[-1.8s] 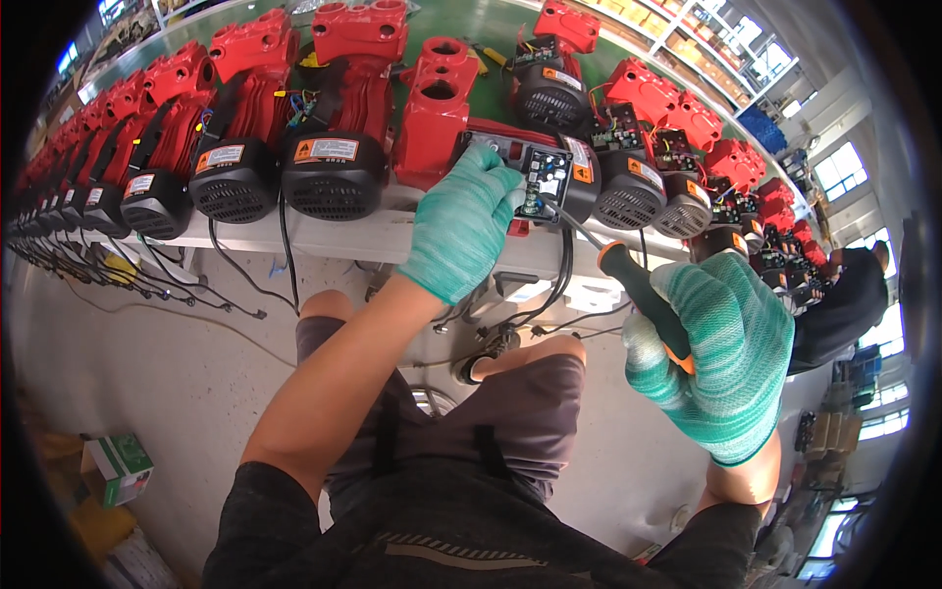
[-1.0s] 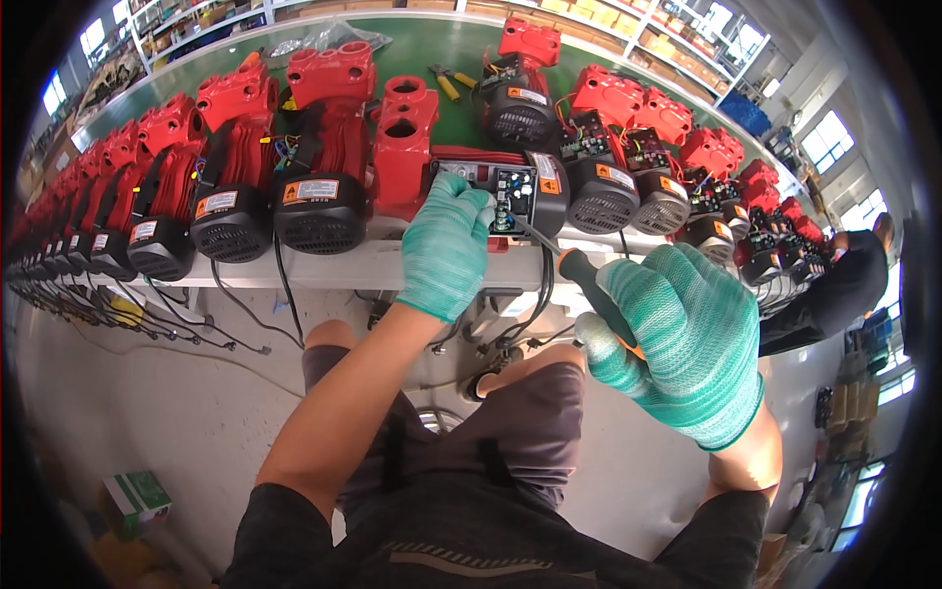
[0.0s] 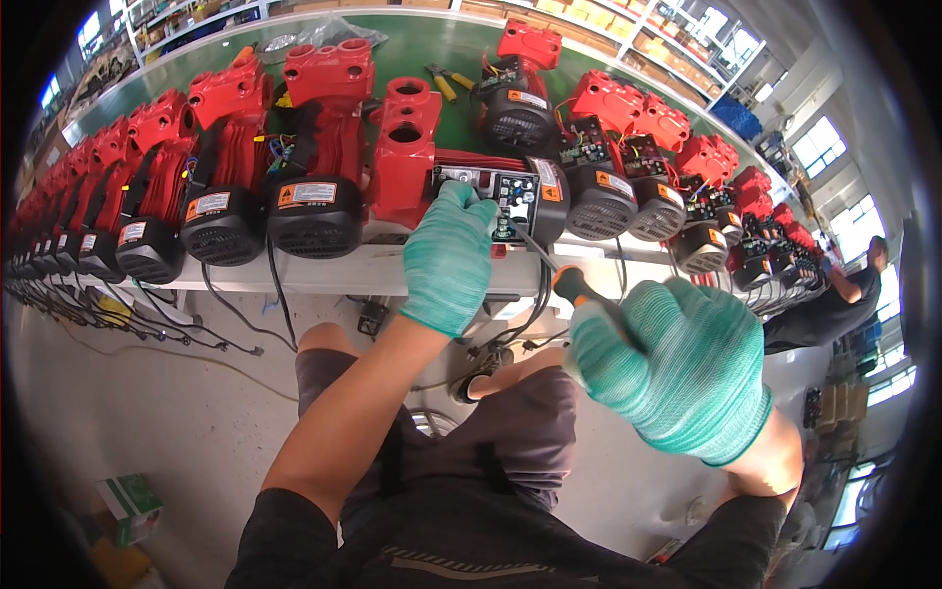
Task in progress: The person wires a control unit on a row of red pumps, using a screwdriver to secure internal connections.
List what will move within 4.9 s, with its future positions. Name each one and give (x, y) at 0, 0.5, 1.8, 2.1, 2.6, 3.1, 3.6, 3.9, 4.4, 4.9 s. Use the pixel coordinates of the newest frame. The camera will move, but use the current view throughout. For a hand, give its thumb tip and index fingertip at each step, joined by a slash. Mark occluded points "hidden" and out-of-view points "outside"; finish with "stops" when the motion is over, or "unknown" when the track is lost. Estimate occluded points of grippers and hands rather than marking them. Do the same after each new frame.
orange and black screwdriver: (574, 287) (570, 290) (577, 272) (581, 277) (574, 276) (564, 276) (574, 268) (552, 262) (622, 315) (672, 351)
right hand: (604, 369)/(593, 317) (614, 365)/(588, 343) (632, 340)/(600, 289) (631, 317)/(608, 293) (631, 325)/(604, 301) (615, 317)/(598, 304) (608, 303)/(588, 304) (595, 299)/(587, 305) (629, 369)/(617, 360) (680, 394)/(664, 382)

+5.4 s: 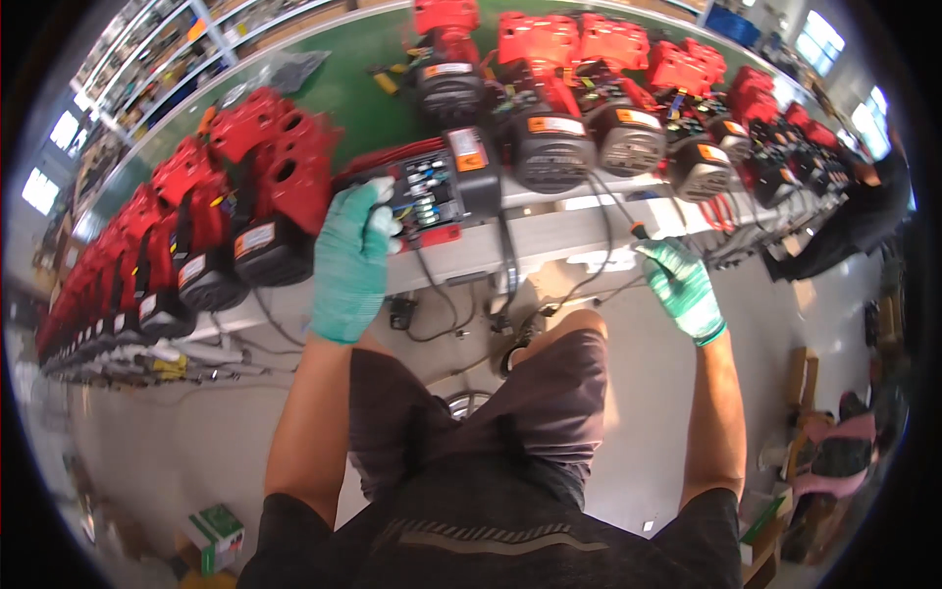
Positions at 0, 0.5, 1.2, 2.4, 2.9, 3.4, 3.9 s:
orange and black screwdriver: (637, 230) (612, 204) stops
left hand: (391, 216)/(395, 192) (381, 238)/(386, 219) (383, 258)/(383, 234) (390, 207)/(401, 171) (385, 242)/(369, 205) (382, 232)/(379, 218) (402, 247)/(402, 229)
right hand: (655, 267)/(644, 244) (623, 213)/(622, 193) (428, 236)/(440, 231) (459, 214)/(460, 201) stops

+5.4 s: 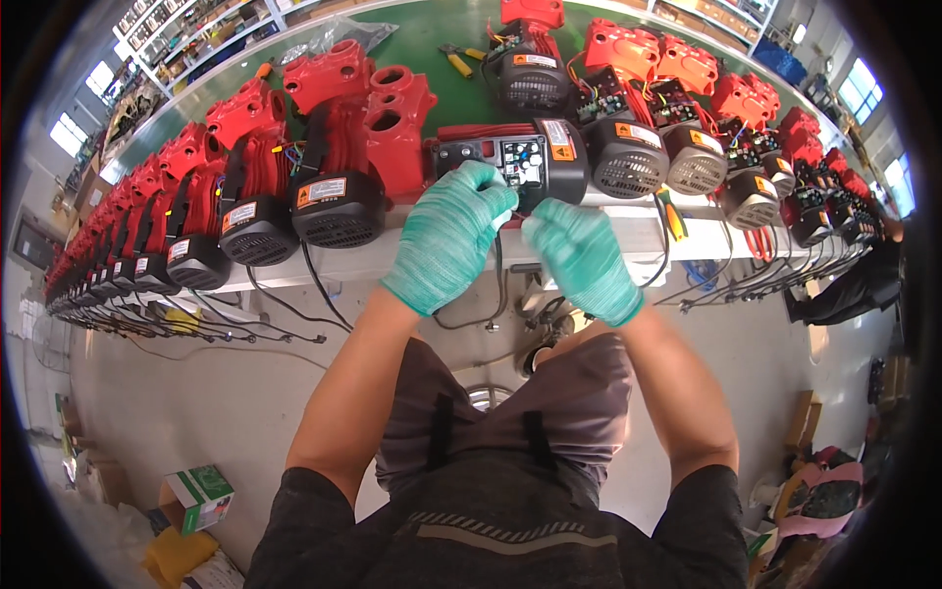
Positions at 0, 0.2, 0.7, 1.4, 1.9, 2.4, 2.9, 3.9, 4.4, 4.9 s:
right hand: (532, 229)/(533, 234) (536, 232)/(539, 229) (560, 235)/(557, 243) (541, 235)/(542, 215) (530, 222)/(520, 252) (538, 242)/(537, 220) (542, 236)/(538, 241) (548, 240)/(527, 215) (531, 218)/(522, 250) (540, 236)/(531, 218)

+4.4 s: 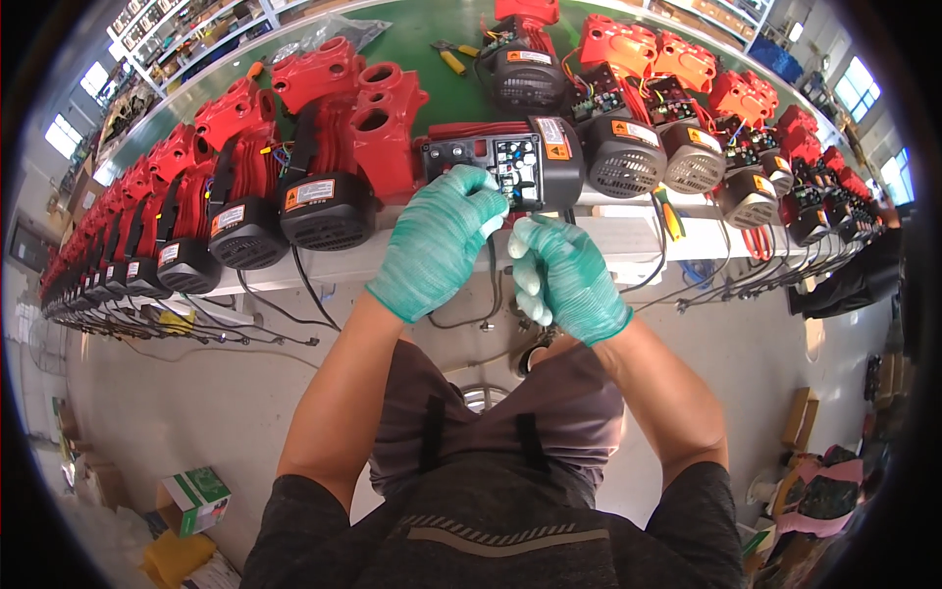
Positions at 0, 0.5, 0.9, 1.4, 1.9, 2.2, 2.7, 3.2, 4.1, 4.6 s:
orange and black screwdriver: (670, 216) (670, 216) (670, 216) (670, 216) (670, 216) (670, 216) (670, 216) (670, 214) (717, 300) (635, 265)
thin coloured wires: (511, 215) (510, 216) (507, 209) (503, 202) (500, 194) (493, 191) (492, 194) (493, 188) hidden hidden
left hand: (493, 218)/(499, 205) (495, 218)/(498, 204) (495, 215)/(498, 202) (495, 223)/(496, 207) (488, 217)/(490, 202) (486, 213)/(486, 200) (481, 211)/(484, 201) (482, 205)/(483, 192) (488, 210)/(491, 193) (492, 211)/(496, 191)
right hand: (525, 219)/(516, 251) (535, 237)/(525, 219) (539, 212)/(536, 228) (513, 215)/(517, 222) (515, 200)/(510, 222) (527, 206)/(520, 213) (505, 205)/(510, 219) (681, 209)/(691, 210) (768, 363)/(806, 325) (676, 317)/(732, 284)

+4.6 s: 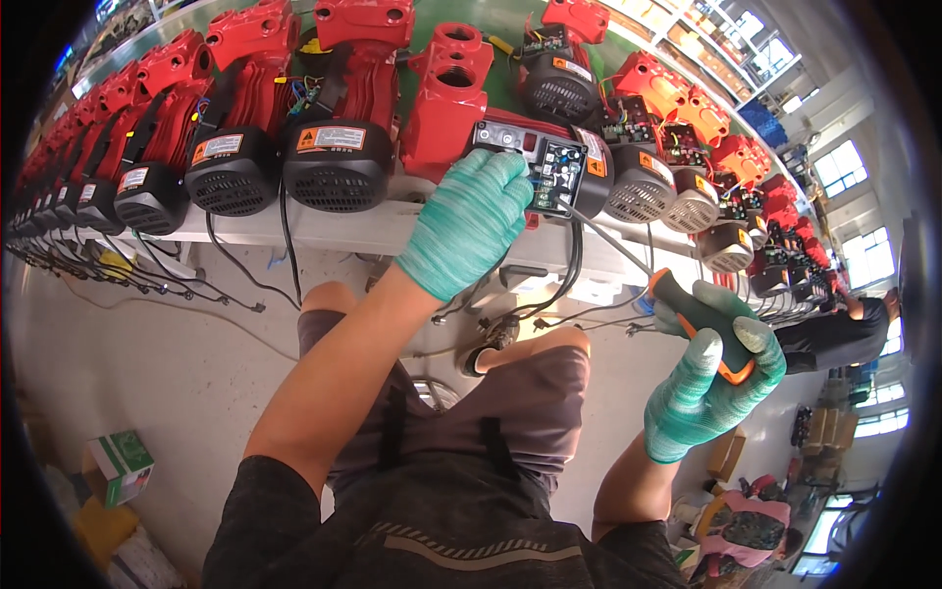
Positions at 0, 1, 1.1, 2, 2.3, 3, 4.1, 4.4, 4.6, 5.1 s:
orange and black screwdriver: (667, 289) (627, 269) (626, 269) (638, 270) stops
right hand: (708, 339)/(749, 319) (640, 333)/(676, 305) (639, 340)/(668, 306) (659, 345)/(687, 295) (663, 340)/(700, 292) (658, 336)/(690, 307) (657, 355)/(680, 308) (649, 335)/(689, 301) (660, 335)/(684, 309) (659, 336)/(683, 310)

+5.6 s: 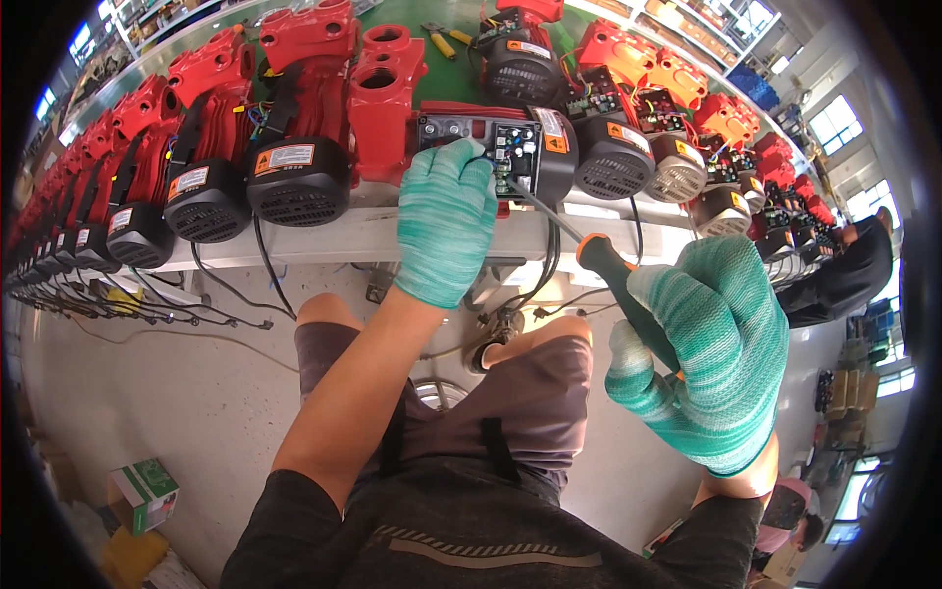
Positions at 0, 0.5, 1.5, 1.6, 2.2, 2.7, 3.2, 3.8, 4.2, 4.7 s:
orange and black screwdriver: (599, 255) (598, 249) (590, 261) (588, 265) (579, 257) (577, 262) (585, 251) (585, 256) (577, 252) (564, 258)
right hand: (633, 322)/(649, 287) (613, 332)/(649, 272) (627, 339)/(621, 308) (629, 346)/(608, 322) (615, 337)/(601, 297) (601, 368)/(601, 303) (628, 343)/(629, 264) (620, 344)/(628, 271) (607, 349)/(603, 262) (635, 339)/(580, 282)

